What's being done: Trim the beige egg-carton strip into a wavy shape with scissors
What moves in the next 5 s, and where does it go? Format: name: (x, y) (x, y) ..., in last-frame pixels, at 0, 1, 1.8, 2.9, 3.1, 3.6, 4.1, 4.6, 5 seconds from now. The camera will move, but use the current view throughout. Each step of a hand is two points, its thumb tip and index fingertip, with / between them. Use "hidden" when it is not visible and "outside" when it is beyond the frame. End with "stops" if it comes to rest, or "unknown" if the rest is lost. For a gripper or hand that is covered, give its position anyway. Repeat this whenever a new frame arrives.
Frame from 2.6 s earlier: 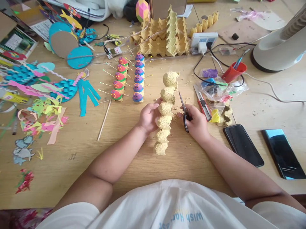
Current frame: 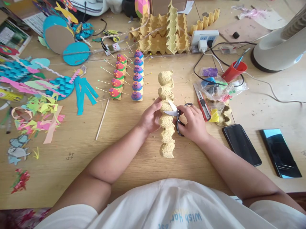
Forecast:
beige egg-carton strip: (166, 114) (166, 115) (167, 113) (166, 111) (164, 109) (161, 110) stops
black-handled scissors: (177, 114) (178, 113) (182, 113) (184, 111) (182, 111) (181, 118) (180, 121) stops
left hand: (162, 101)/(167, 99) (161, 101)/(168, 99) (163, 103)/(169, 95) (162, 101)/(163, 96) (163, 101)/(161, 94) (154, 92)/(163, 93) (155, 92)/(160, 94) stops
right hand: (175, 118)/(175, 109) (180, 116)/(177, 109) (177, 116)/(177, 110) (176, 114)/(180, 108) (175, 114)/(178, 110) (170, 118)/(178, 124) (169, 122)/(179, 126) (169, 118)/(179, 126) (167, 121)/(178, 126)

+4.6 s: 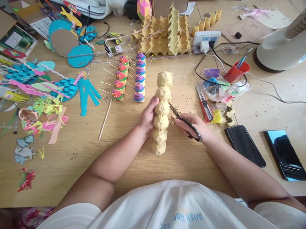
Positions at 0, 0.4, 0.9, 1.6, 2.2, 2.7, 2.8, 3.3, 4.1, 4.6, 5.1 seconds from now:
beige egg-carton strip: (163, 113) (163, 113) (162, 113) (163, 113) (159, 114) (160, 117) (162, 120) (172, 125) (171, 125) (171, 125) (173, 127)
black-handled scissors: (184, 121) (183, 122) (182, 122) (181, 121) (182, 119) (190, 111) (195, 109) (195, 110) (194, 110) (199, 108) (200, 108)
left hand: (158, 92)/(163, 96) (158, 94)/(163, 96) (158, 95)/(161, 97) (160, 95)/(163, 98) (155, 91)/(162, 99) (160, 94)/(166, 103) (165, 96)/(170, 103) (176, 107)/(177, 108) (176, 108)/(177, 108) (170, 108)/(178, 103) (179, 112)/(179, 104)
right hand: (171, 119)/(181, 127) (169, 122)/(180, 127) (170, 121)/(181, 127) (170, 119)/(180, 125) (171, 120)/(180, 124) (178, 114)/(182, 111) (180, 113)/(186, 107) (178, 114)/(187, 106) (179, 113)/(187, 106) (183, 110)/(191, 105) (184, 110)/(191, 106)

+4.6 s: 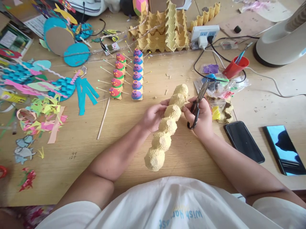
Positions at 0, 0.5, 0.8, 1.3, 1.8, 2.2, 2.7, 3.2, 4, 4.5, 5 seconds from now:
beige egg-carton strip: (169, 123) (171, 124) (168, 124) (145, 103) (137, 103) (137, 103) (138, 101) (137, 99) (137, 100) (137, 99) (147, 111)
black-handled scissors: (197, 105) (199, 105) (197, 106) (182, 118) (177, 125) (178, 125) (176, 125) (176, 125) (175, 125) (174, 125) (187, 108)
left hand: (169, 105)/(176, 100) (177, 109)/(177, 102) (173, 106)/(166, 97) (151, 92)/(157, 89) (147, 90)/(153, 95) (153, 94)/(154, 98) (149, 92)/(155, 98) (148, 90)/(157, 93) (147, 92)/(155, 94) (148, 91)/(156, 89) (163, 95)/(166, 91)
right hand: (181, 107)/(189, 102) (182, 107)/(190, 103) (180, 109)/(189, 103) (172, 125)/(176, 123) (166, 130)/(173, 130) (165, 129)/(179, 129) (165, 130)/(179, 129) (164, 130)/(176, 129) (163, 128)/(173, 129) (163, 129)/(175, 130) (172, 117)/(180, 109)

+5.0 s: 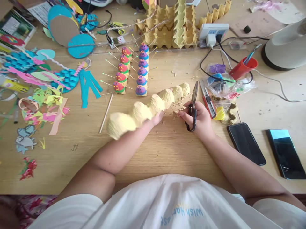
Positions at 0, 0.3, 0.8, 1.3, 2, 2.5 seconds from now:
beige egg-carton strip: (151, 108) (175, 115) (175, 110) (177, 114) (177, 113) (174, 109)
black-handled scissors: (193, 107) (198, 102) (200, 101) (201, 100) (200, 102) (194, 103)
left hand: (168, 93)/(171, 88) (175, 100)/(175, 95) (175, 101)/(175, 99) (177, 105)/(175, 102) (176, 106)/(174, 101) (171, 99)/(168, 97)
right hand: (176, 114)/(184, 107) (180, 109)/(190, 102) (184, 106)/(193, 99) (185, 105)/(195, 99) (185, 106)/(194, 99) (180, 107)/(187, 102)

